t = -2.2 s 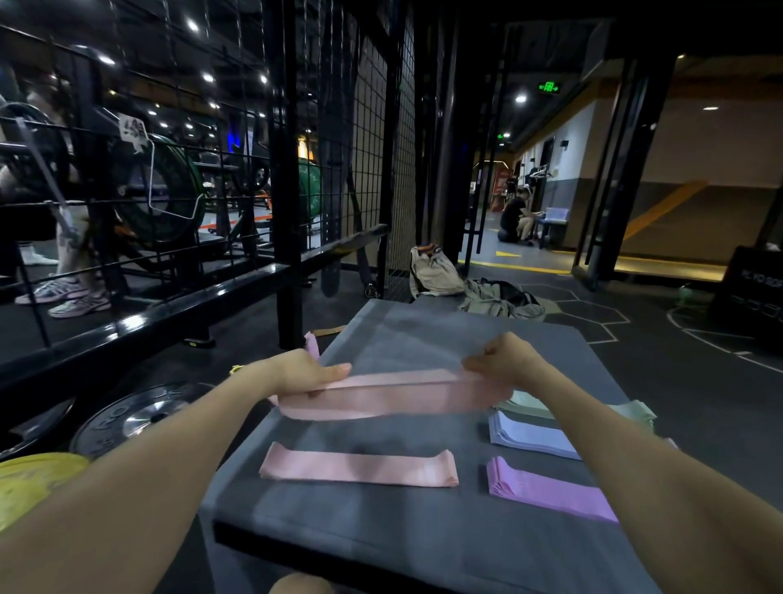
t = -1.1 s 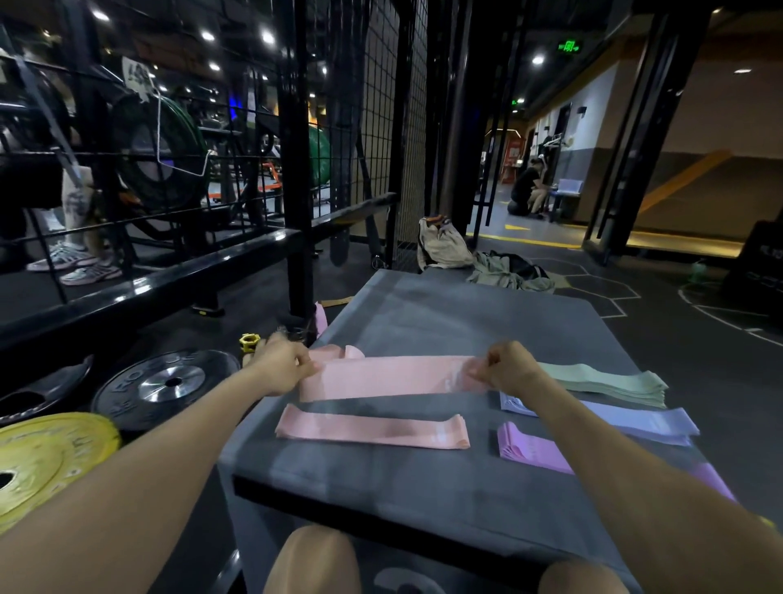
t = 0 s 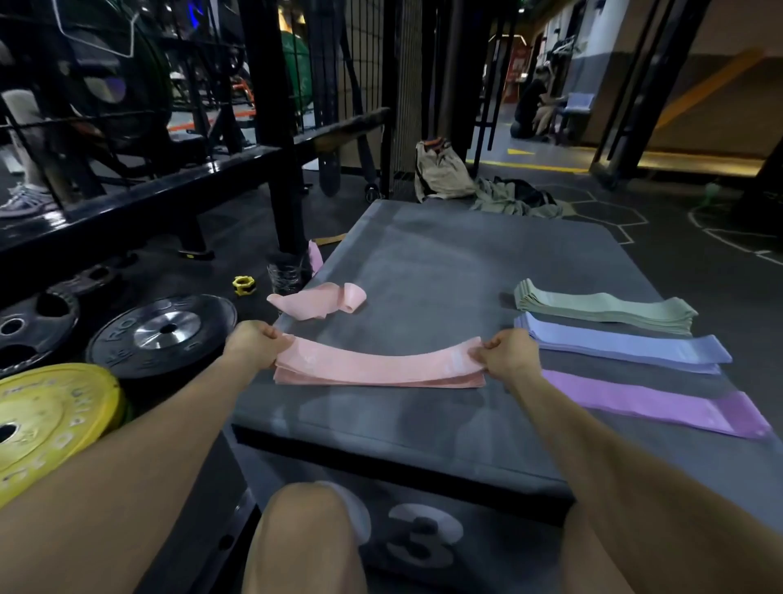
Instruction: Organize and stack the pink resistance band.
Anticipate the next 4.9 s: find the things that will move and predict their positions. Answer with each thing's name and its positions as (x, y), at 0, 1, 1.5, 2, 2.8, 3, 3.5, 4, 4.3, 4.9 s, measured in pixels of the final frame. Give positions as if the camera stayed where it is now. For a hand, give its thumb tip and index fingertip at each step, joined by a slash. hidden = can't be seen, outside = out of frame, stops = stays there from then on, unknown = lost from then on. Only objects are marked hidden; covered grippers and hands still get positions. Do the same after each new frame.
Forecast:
pink resistance band: (317, 300) (317, 300) (317, 300) (317, 300) (317, 300) (333, 286) (319, 286) (421, 223) (475, 201) (560, 288)
stack of pink resistance bands: (379, 382) (378, 377) (368, 370) (363, 371) (378, 372) stops
left hand: (290, 337)/(282, 346) (301, 342)/(284, 333) (305, 390)/(302, 345) (287, 352)/(299, 345) (314, 313)/(313, 300) (341, 308)/(336, 290) (353, 294)/(354, 293) (375, 180)/(393, 166) (409, 118)/(425, 92) (421, 211)/(423, 189)
right hand: (472, 353)/(488, 361) (463, 353)/(480, 335) (376, 392)/(382, 347) (374, 385)/(376, 348) (367, 332)/(372, 311) (368, 314)/(372, 294) (383, 308)/(386, 292) (406, 204)/(410, 191) (444, 141)/(459, 139) (498, 178)/(503, 155)

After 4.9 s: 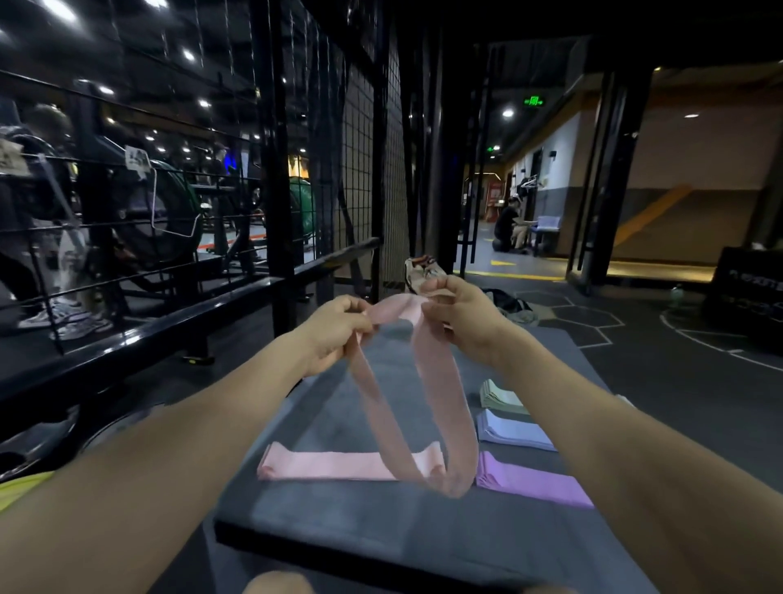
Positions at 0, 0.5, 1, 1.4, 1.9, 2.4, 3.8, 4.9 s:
pink resistance band: (434, 380) (399, 389) (397, 375) (418, 401) (413, 384) (433, 387) (422, 410) (368, 383)
left hand: (374, 329)/(374, 314) (366, 332)/(371, 333) (380, 309)/(382, 319) (400, 325)/(404, 319) (400, 327)/(412, 323) (382, 434)/(372, 429) (404, 354)/(396, 335) (295, 328)/(302, 325)
right hand: (423, 307)/(422, 295) (416, 338)/(408, 323) (410, 318)/(416, 315) (412, 320)/(422, 320) (410, 323)/(422, 325) (486, 306)/(490, 317) (415, 334)/(426, 335) (411, 430)/(418, 422)

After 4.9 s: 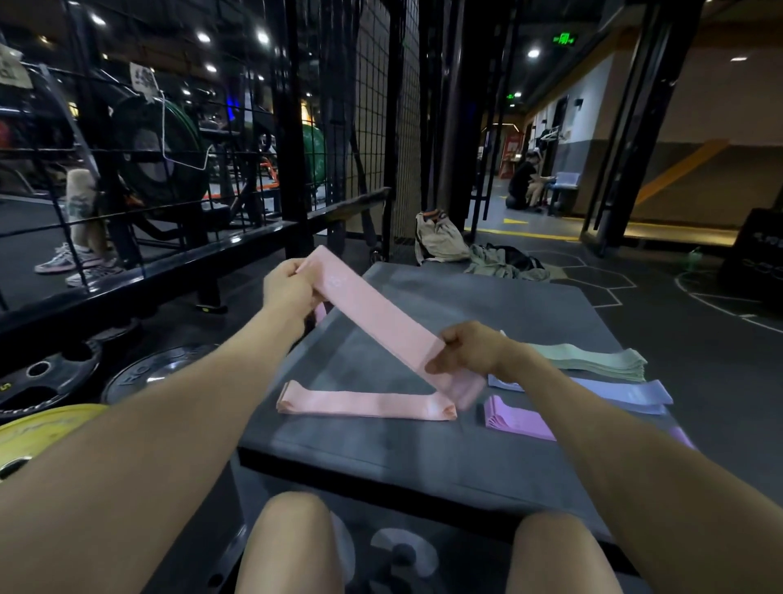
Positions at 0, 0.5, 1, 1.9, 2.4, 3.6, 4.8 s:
pink resistance band: (387, 325) (366, 373) (368, 400) (368, 401) (360, 401) hidden hidden
left hand: (312, 270)/(320, 266) (279, 354)/(278, 349) (283, 382)/(287, 383) (288, 395)/(285, 387) (292, 399)/(269, 396) (291, 402)/(273, 404) (373, 374)/(361, 374)
right hand: (428, 371)/(435, 364) (459, 381)/(460, 372) (452, 388)/(458, 386) (455, 398)/(457, 395) (449, 390)/(441, 377) (374, 411)/(355, 401) (402, 391)/(390, 391)

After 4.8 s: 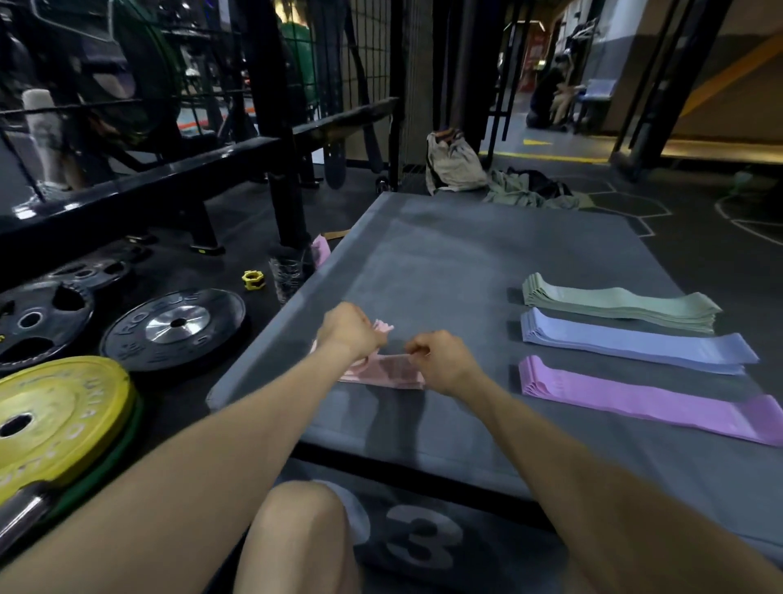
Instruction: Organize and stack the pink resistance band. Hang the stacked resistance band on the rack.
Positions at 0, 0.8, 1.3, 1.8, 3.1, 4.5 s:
stack of pink resistance bands: (382, 369) (363, 361) stops
stack of purple resistance bands: (651, 400) (651, 400) (651, 400) (612, 396) (608, 393) (662, 405)
left hand: (384, 335)/(368, 336) (399, 372)/(400, 367) (534, 370)/(510, 356) (535, 370)/(518, 379) (635, 355)/(638, 355) (678, 384)/(686, 373)
right hand: (419, 355)/(405, 352) (457, 359)/(444, 354) (600, 383)/(584, 379) (625, 400)/(615, 398) (698, 386)/(674, 379) (736, 389)/(736, 376)

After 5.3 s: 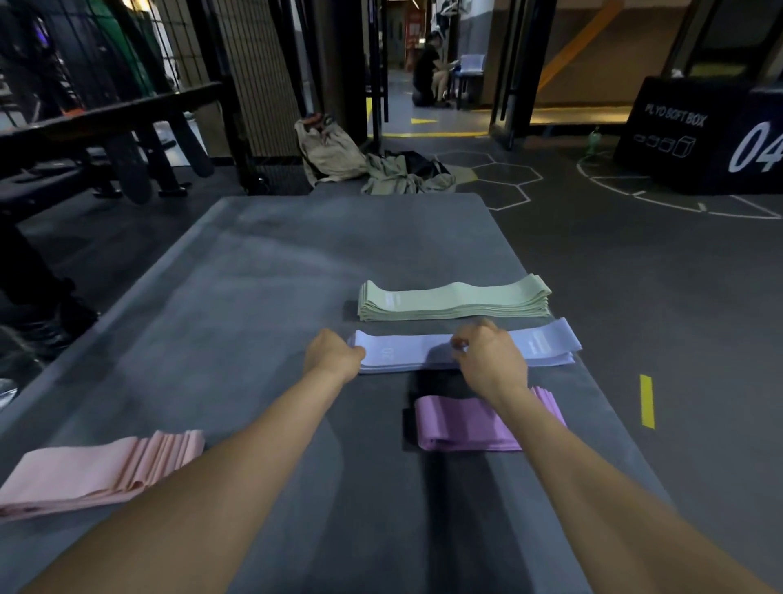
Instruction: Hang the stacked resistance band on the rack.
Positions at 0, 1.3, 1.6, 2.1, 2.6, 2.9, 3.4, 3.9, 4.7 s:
stack of blue resistance bands: (447, 350) (421, 341) (426, 344) (482, 344) (480, 341) (480, 341) (445, 339) stops
stack of green resistance bands: (454, 300) (454, 300) (454, 300) (454, 300) (454, 300) (454, 300) (454, 300) (438, 303) (440, 302)
left hand: (357, 349)/(341, 362) (344, 303)/(335, 298) (409, 289)/(395, 283) (509, 322)/(497, 331) (458, 324)/(471, 317) (451, 342)/(466, 332) (414, 287)/(417, 280) (367, 297)/(355, 298) (375, 302)/(372, 302)
right hand: (464, 345)/(455, 344) (450, 343)/(441, 335) (448, 316)/(445, 315) (513, 313)/(512, 331) (498, 308)/(520, 317) (509, 332)/(529, 339) (466, 281)/(467, 271) (450, 296)/(442, 292) (449, 300)/(441, 295)

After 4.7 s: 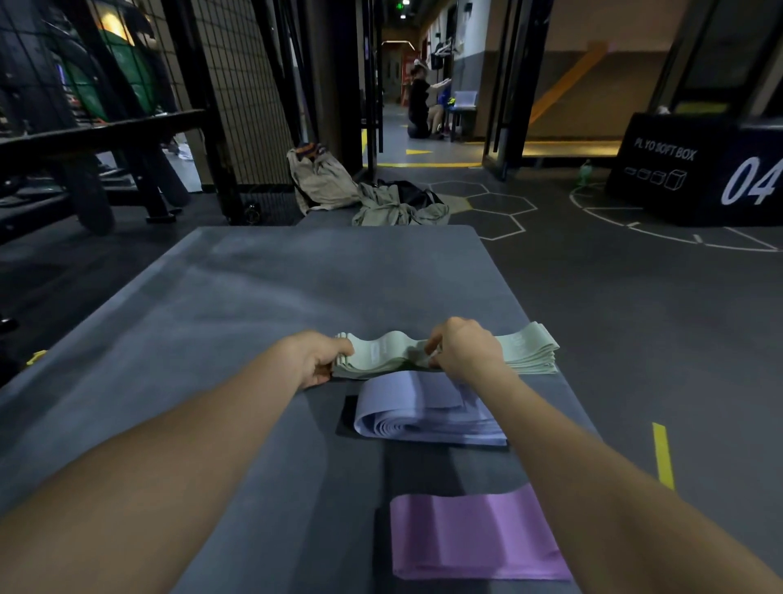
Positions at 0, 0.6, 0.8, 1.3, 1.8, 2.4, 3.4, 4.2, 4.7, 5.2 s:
stack of green resistance bands: (428, 353) (427, 350) (421, 344) (324, 340) (363, 337) (388, 344) (370, 339) (366, 343) (312, 275) hidden
left hand: (351, 354)/(347, 355) (355, 347)/(350, 352) (351, 322)/(349, 327) (266, 273)/(255, 274) (387, 286)/(366, 280) (402, 319)/(397, 320) (341, 355)/(326, 329) (341, 345)/(332, 322) (334, 241)/(305, 205) outside
right hand: (437, 354)/(429, 347) (434, 353)/(427, 347) (432, 347)/(424, 343) (361, 319)/(359, 306) (393, 290)/(392, 303) (393, 302)/(414, 323) (401, 314)/(425, 308) (356, 346)/(349, 326) (338, 208)/(330, 194) outside

